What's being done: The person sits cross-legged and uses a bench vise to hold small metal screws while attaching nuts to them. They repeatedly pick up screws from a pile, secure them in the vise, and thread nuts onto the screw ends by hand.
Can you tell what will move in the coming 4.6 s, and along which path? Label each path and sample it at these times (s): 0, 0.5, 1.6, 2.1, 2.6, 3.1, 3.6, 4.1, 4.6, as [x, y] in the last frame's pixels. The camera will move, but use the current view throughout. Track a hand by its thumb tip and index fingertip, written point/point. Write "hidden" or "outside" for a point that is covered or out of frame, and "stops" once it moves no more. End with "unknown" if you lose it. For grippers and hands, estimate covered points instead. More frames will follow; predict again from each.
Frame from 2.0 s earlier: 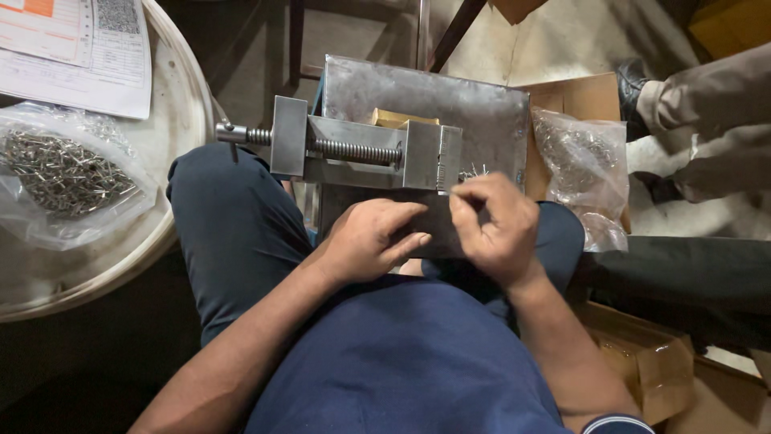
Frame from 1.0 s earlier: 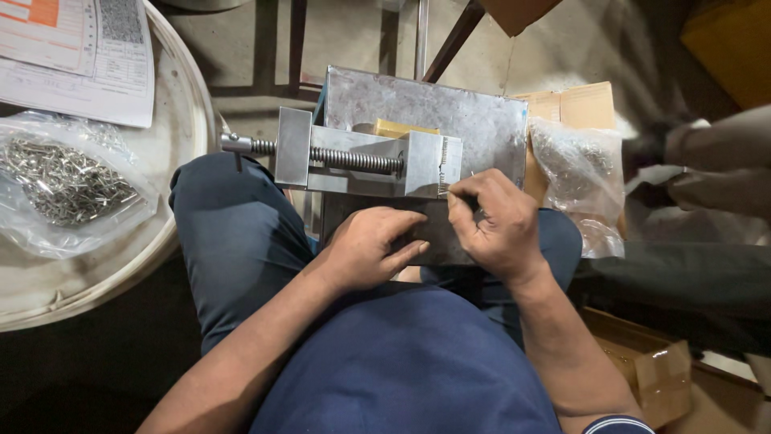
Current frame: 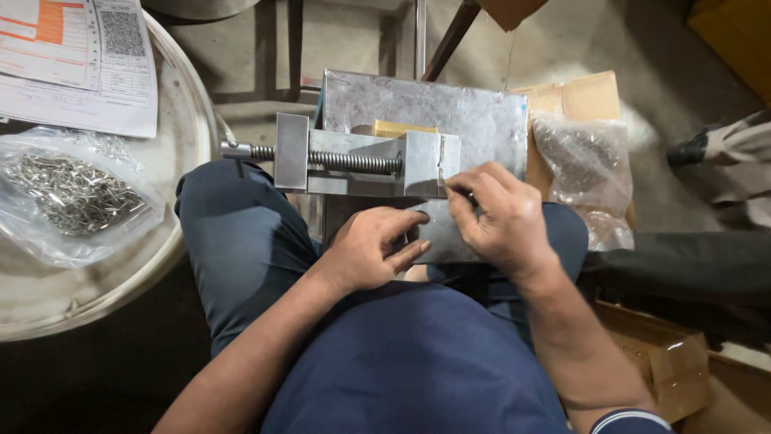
small metal screw: hidden hidden hidden hidden hidden [441, 241] [429, 238] [455, 194] [446, 188]
left hand: [427, 246]/[425, 221] [428, 248]/[426, 224] [436, 251]/[433, 228] [432, 253]/[430, 231] [430, 252]/[429, 231] [434, 249]/[421, 244] [424, 237]/[419, 238] [426, 236]/[425, 228] [428, 242]/[424, 228]
right hand: [452, 190]/[452, 183] [507, 188]/[506, 177] [484, 217]/[483, 212] [492, 233]/[489, 222] [476, 226]/[482, 221] [447, 247]/[453, 241] [431, 245]/[437, 235] [465, 194]/[470, 189] [453, 189]/[457, 181]

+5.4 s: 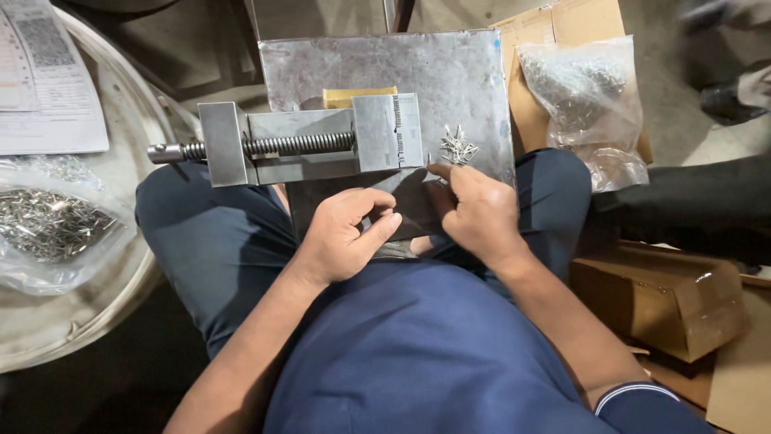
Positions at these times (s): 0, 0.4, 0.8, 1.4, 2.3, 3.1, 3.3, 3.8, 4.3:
small metal screw: [428, 160] [428, 170] [411, 207] [416, 149] hidden hidden hidden hidden hidden
small metal screw: hidden hidden hidden hidden hidden hidden hidden [434, 191] [404, 203]
left hand: [395, 219]/[391, 207] [397, 220]/[393, 202] [401, 220]/[389, 221] [401, 221]/[398, 211] [398, 224]/[393, 213] [405, 228]/[394, 217] [405, 227]/[396, 215] [409, 224]/[409, 192] [395, 208]/[395, 206]
right hand: [436, 184]/[435, 169] [433, 178]/[438, 175] [425, 203]/[421, 203] [424, 146]/[430, 142] [491, 162]/[495, 155] [459, 172]/[460, 164] [464, 168]/[461, 159] [446, 188]/[447, 194] [416, 205]/[416, 198]

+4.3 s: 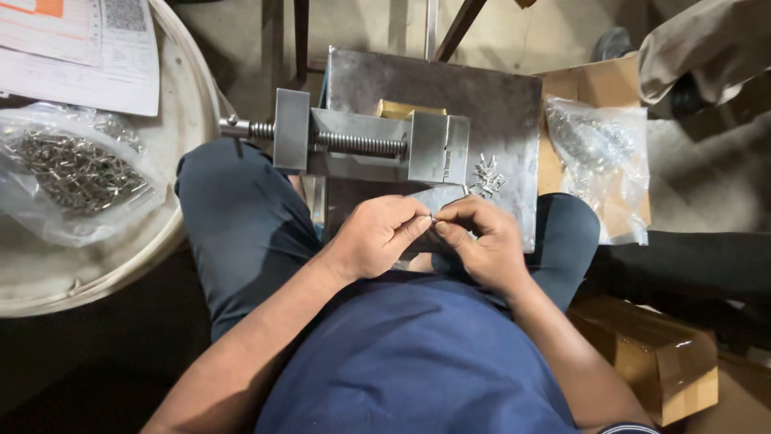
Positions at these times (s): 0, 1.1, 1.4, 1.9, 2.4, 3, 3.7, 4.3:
small metal screw: [432, 219] [452, 180] hidden hidden hidden hidden hidden hidden
small metal screw: hidden hidden hidden hidden [461, 213] [436, 221] [449, 179] [449, 176]
left hand: [426, 222]/[425, 220] [426, 230]/[430, 186] [428, 236]/[424, 217] [431, 238]/[426, 222] [441, 237]/[438, 206] [427, 225]/[426, 218] [435, 238]/[443, 186] [436, 238]/[440, 183]
right hand: [443, 224]/[444, 217] [468, 181]/[472, 169] [504, 201]/[508, 195] [478, 207]/[481, 199] [475, 212]/[472, 213] [445, 220]/[450, 216] [459, 182]/[467, 175] [470, 186]/[472, 174]

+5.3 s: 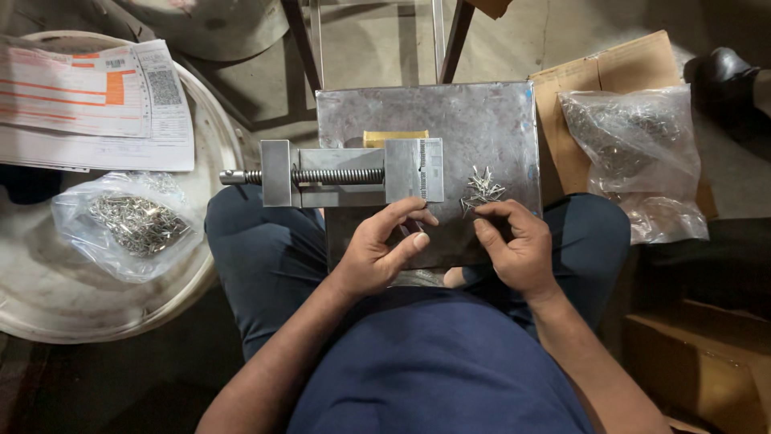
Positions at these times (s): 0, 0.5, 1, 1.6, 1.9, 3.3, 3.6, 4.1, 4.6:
small metal screw: hidden hidden [462, 211] [423, 239] [421, 238] hidden hidden [454, 215] [445, 208]
left hand: [424, 240]/[426, 202] [411, 253]/[406, 243] [415, 255]/[408, 247] [417, 242]/[414, 246] [415, 239]/[416, 246] [363, 247]/[362, 232] [374, 246]/[370, 235] [430, 239]/[416, 216] [407, 246]/[403, 231]
right hand: [479, 221]/[480, 212] [490, 217]/[490, 206] [475, 216]/[481, 212] [430, 246]/[434, 236] [425, 244]/[428, 236] [460, 241]/[455, 233] [461, 246]/[457, 237] [456, 215]/[452, 209] [443, 227]/[445, 217]

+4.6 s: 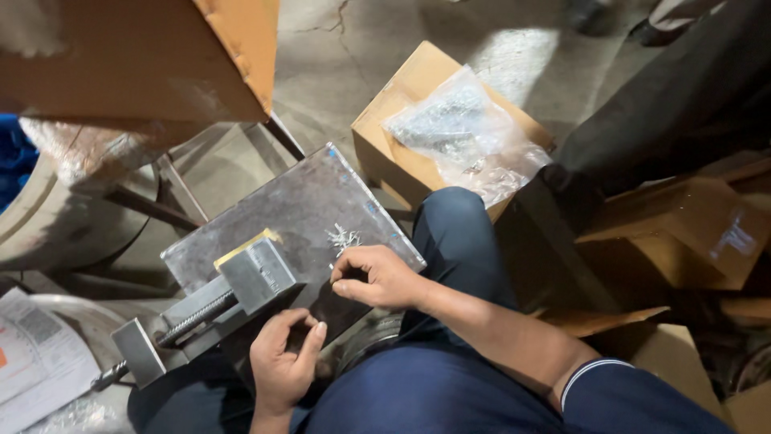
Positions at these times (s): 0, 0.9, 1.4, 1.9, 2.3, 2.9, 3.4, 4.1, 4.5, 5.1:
steel vise screw with T-handle: [106, 379] [106, 379] [106, 379] [106, 379] [106, 379] [106, 379] [106, 379] [118, 364] [105, 373] [121, 365]
small metal screw: [332, 272] [286, 277] [286, 279] [283, 280] [282, 281] [349, 276] hidden hidden hidden hidden
left hand: [319, 324]/[308, 314] [318, 324]/[308, 282] [315, 327]/[305, 282] [311, 336]/[302, 284] [310, 338]/[301, 282] [320, 331]/[302, 285] [100, 409]/[90, 396] [84, 349]/[72, 338] [79, 367]/[37, 362] [134, 382]/[110, 365]
right hand: [337, 289]/[336, 280] [295, 271]/[292, 265] [292, 273]/[289, 266] [290, 274]/[286, 269] [288, 275]/[284, 270] [356, 267]/[354, 261] [362, 252]/[356, 234] [295, 297]/[242, 209] [297, 293]/[244, 209] [302, 291]/[248, 211]

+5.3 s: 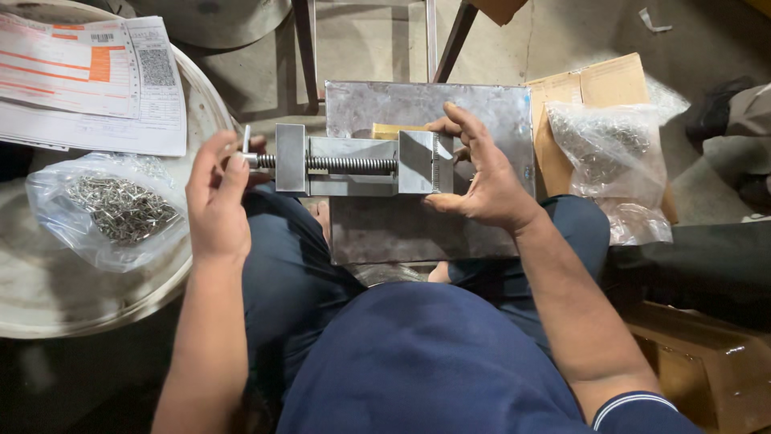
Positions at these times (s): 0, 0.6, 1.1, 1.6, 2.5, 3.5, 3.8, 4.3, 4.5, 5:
brass block: [398, 130] [398, 130] hidden hidden [502, 101] [452, 106] [469, 113] [467, 132] [459, 140] [449, 168]
steel vise screw with T-handle: [247, 160] [250, 152] [258, 156] stops
left hand: [240, 160]/[235, 135] [262, 140]/[241, 106] [261, 108]/[261, 139] [267, 107]/[264, 134] [415, 191]/[412, 125] [405, 192]/[414, 139] [410, 193]/[416, 139] [411, 191]/[415, 139] [409, 200]/[419, 130] [406, 195]/[413, 139]
right hand: [429, 207]/[449, 107] [401, 225]/[406, 121] [385, 191]/[374, 113] [380, 185]/[371, 118] [502, 86]/[517, 59] [466, 73]/[461, 53] [478, 87]/[472, 69] [483, 113]/[482, 96] [481, 126]/[482, 112] [471, 151]/[469, 135]

